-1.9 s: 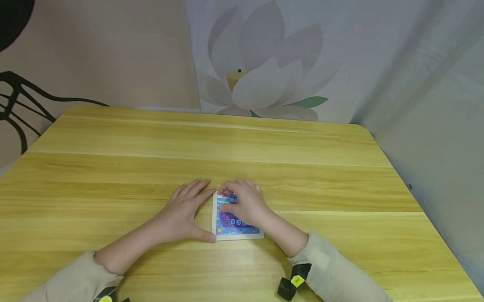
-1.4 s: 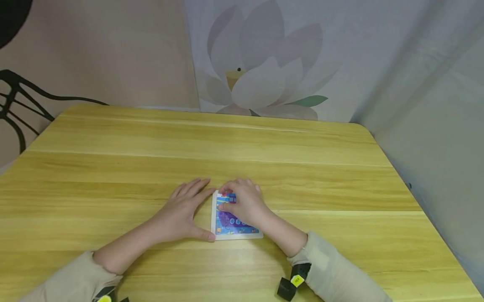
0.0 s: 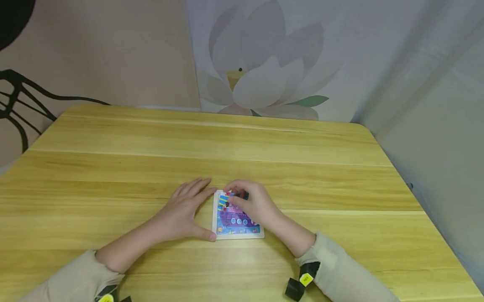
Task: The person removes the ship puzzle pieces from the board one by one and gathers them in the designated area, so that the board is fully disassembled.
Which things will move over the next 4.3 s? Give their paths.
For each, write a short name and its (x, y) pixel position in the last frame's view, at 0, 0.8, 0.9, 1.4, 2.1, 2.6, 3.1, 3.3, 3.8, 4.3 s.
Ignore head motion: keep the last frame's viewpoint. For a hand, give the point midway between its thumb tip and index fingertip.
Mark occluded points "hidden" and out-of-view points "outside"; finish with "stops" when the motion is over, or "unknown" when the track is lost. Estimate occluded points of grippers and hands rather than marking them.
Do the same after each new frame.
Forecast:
blue striped puzzle piece with red spot: (225, 200) (245, 192) (250, 192) (271, 191) (271, 193) (269, 194) hidden hidden hidden hidden
right hand: (221, 196) (242, 189) (247, 188) (266, 188) (266, 190) (260, 188) (242, 197) (234, 200) (228, 201) unknown

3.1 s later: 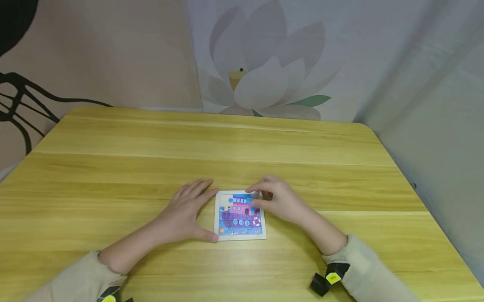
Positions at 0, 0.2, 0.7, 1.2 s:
right hand: (244, 198) (236, 201) (230, 202) unknown

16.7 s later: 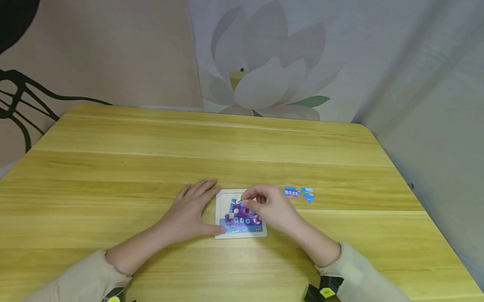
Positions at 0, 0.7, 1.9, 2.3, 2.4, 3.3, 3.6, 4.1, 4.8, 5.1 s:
purple ship bow puzzle piece: (237, 206) (265, 208) (275, 211) (275, 211) (276, 211) hidden hidden hidden hidden hidden
right hand: (238, 203) (266, 204) (275, 207) (275, 206) (275, 203) (245, 209) (239, 211) stops

